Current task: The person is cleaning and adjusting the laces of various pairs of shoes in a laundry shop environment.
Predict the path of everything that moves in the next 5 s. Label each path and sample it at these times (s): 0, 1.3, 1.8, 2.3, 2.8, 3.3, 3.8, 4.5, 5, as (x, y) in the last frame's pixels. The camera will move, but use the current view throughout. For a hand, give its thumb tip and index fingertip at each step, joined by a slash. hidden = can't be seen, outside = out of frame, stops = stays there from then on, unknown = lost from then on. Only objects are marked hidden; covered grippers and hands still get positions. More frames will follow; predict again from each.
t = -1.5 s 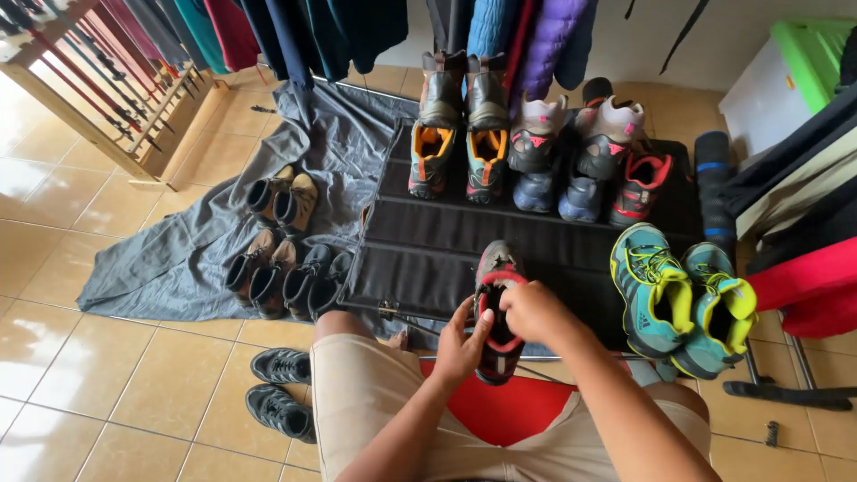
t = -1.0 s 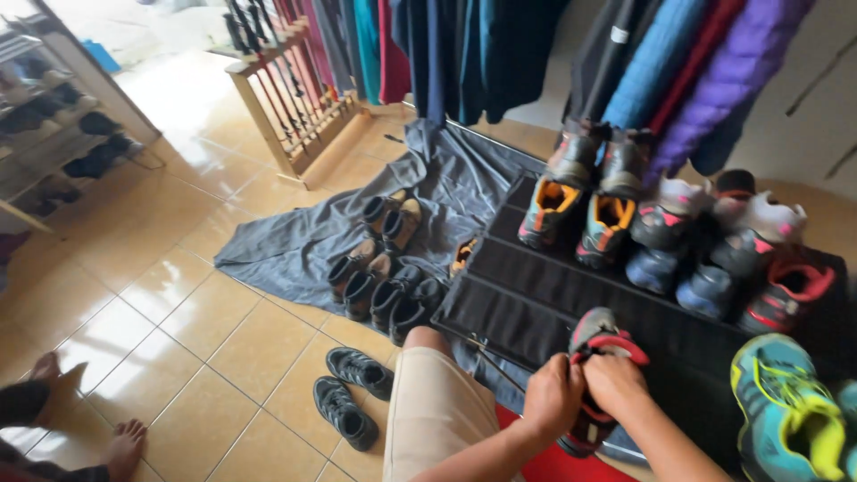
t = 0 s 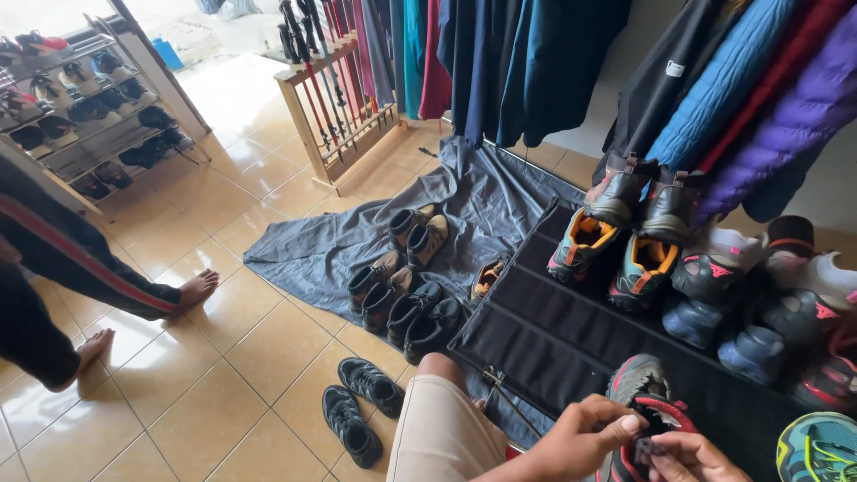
dark shoelace: (647, 443) (608, 447) (606, 429) (611, 443) (610, 442) (612, 449) (615, 466) (628, 457) (655, 463)
left hand: (636, 422)/(644, 422) (619, 442)/(612, 428) (615, 441)/(620, 415) (612, 446)/(625, 424) (608, 440)/(613, 436) (618, 453)/(624, 432) outside/(633, 462) (628, 476)/(618, 414) outside/(637, 457)
right hand: (656, 455)/(652, 442) (630, 473)/(625, 463) (606, 467)/(618, 442) (604, 480)/(622, 462) outside/(622, 452) outside/(626, 455) (648, 479)/(647, 460) outside outside

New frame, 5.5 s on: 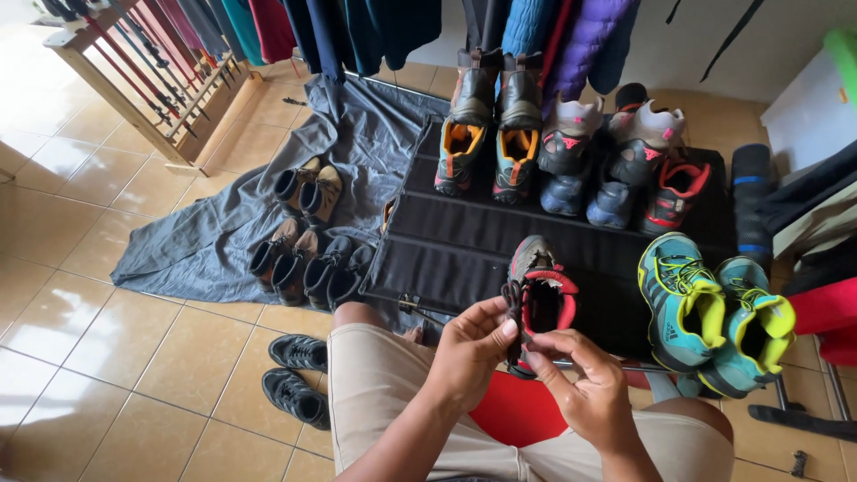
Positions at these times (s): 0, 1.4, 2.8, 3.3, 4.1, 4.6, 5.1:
dark shoelace: (516, 316) (509, 303) (522, 327) (537, 338) (547, 347) (527, 342) (535, 387)
left hand: (513, 327)/(511, 305) (510, 319)/(515, 306) (526, 337)/(525, 318) (532, 342)/(542, 334) (514, 354)/(501, 379) (439, 338)/(444, 333) (539, 376)/(540, 380)
right hand: (531, 359)/(531, 343) (515, 372)/(524, 350) (540, 330)/(531, 317) (566, 323)/(559, 323) (610, 327)/(608, 327) (652, 334)/(653, 334) (538, 383)/(524, 347)

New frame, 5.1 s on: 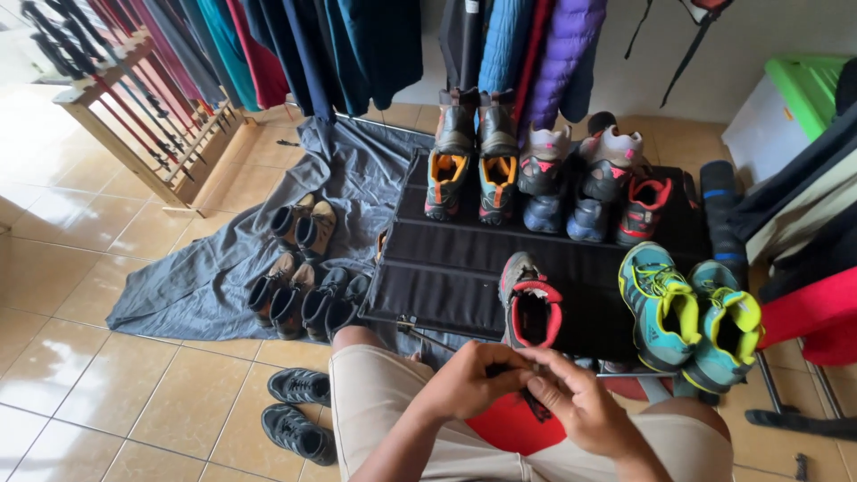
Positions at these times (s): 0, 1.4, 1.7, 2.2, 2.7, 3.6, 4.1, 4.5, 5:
dark shoelace: (528, 387) (525, 355) (533, 348) (499, 333) (510, 338) (556, 366) (525, 372) (554, 345) (572, 289)
left hand: (530, 376)/(532, 380) (508, 355)/(507, 344) (473, 337)/(470, 331) (477, 321)/(472, 314) (494, 327)/(484, 323) (546, 352)/(538, 347) (451, 319)/(447, 317) (532, 351)/(536, 352) (401, 272)/(402, 274)
right hand: (531, 383)/(516, 352) (552, 370)/(552, 382) (606, 363)/(603, 371) (583, 399)/(582, 383) (520, 360)/(511, 364) (518, 373)/(515, 345) (588, 353)/(581, 359) (580, 340)/(574, 342) (776, 319)/(775, 320)

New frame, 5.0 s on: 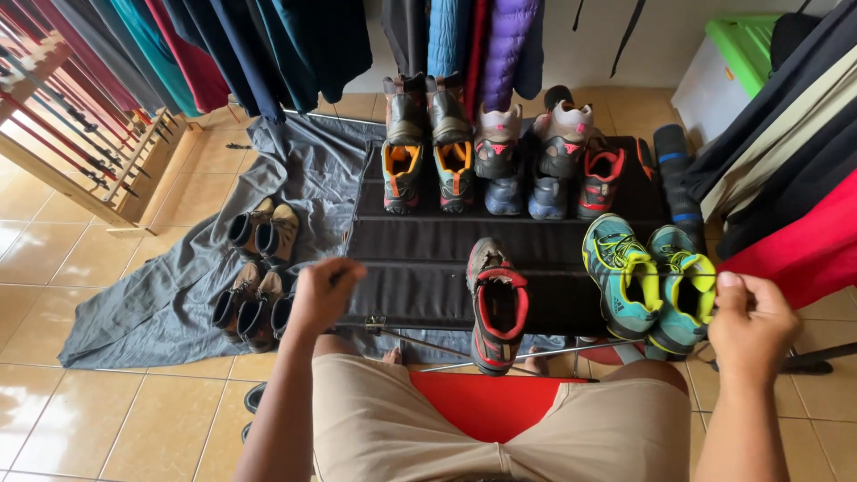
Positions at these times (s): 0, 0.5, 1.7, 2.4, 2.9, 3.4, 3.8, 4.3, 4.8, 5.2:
grey hiking shoe with red collar: (497, 305) (496, 304) (479, 363) (478, 357) (479, 355) (482, 361) (482, 362) (481, 364) stops
dark shoelace: (536, 270) (413, 229) (416, 253) (405, 268) stops
left hand: (360, 273)/(362, 275) (503, 303)/(482, 270) (486, 336)/(491, 314) (499, 319)/(496, 274) (472, 309)/(460, 287) (486, 319)/(479, 311) stops
right hand: (731, 277)/(729, 278) (516, 303)/(523, 270) (493, 323)/(480, 319) (506, 305)/(501, 306) (504, 291)/(503, 293) (494, 291)/(492, 288) (501, 304)/(498, 297) (488, 316)/(490, 303) (489, 315)/(493, 304) (492, 314)/(492, 309)

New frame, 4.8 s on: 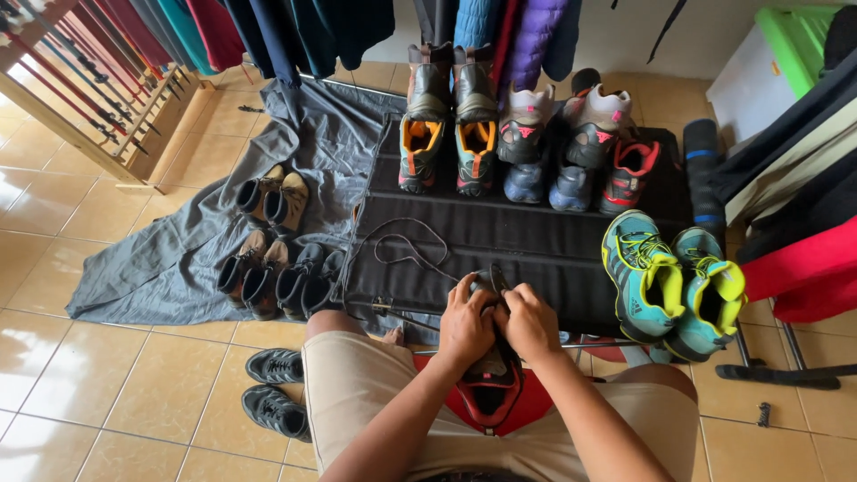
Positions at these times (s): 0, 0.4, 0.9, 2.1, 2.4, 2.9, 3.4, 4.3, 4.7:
grey hiking shoe with red collar: (489, 359) (492, 360) (488, 357) (484, 350) (481, 347) (484, 355) (484, 351) (505, 364) (509, 356)
dark shoelace: (419, 252) (421, 252) (416, 250) (412, 250) (411, 249) (413, 255) (415, 251) (574, 381) (473, 267)
left hand: (491, 312)/(493, 301) (494, 312)/(493, 299) (506, 296)/(501, 294) (514, 305)/(509, 290) (516, 304)/(508, 294) (519, 315)/(508, 308) (498, 329)/(501, 334) (540, 317)/(525, 293) (509, 282)/(493, 266)
right hand: (499, 307)/(504, 295) (503, 306)/(503, 301) (507, 307)/(509, 299) (520, 315)/(514, 299) (517, 314)/(511, 297) (507, 313)/(509, 298) (499, 323)/(489, 317) outside (622, 453)/(649, 468)

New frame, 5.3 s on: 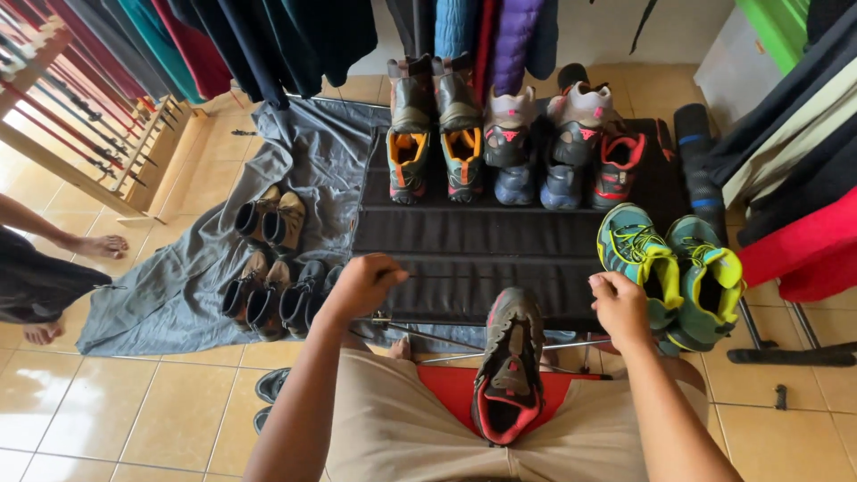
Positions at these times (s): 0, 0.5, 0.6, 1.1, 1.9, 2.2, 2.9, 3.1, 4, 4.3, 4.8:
dark shoelace: (495, 277) (512, 265) (525, 260) (488, 308) (488, 289) (485, 291) stops
left hand: (405, 275)/(403, 278) (452, 287)/(449, 292) (437, 289)/(435, 296) (463, 226)/(474, 234) (519, 332)/(499, 313) (514, 327)/(503, 315) (507, 320)/(503, 317) (504, 318)/(501, 320) (503, 320)/(500, 322) (500, 320)/(498, 321) (499, 321)/(503, 311)
right hand: (593, 277)/(592, 279) (577, 251)/(568, 250) (632, 231)/(628, 224) (489, 333)/(490, 333) (512, 302)/(507, 290) (507, 304)/(504, 295) (504, 298)/(508, 300) (502, 300)/(508, 304) (506, 307)/(512, 312) (508, 326)/(516, 319) (517, 319)/(520, 323)

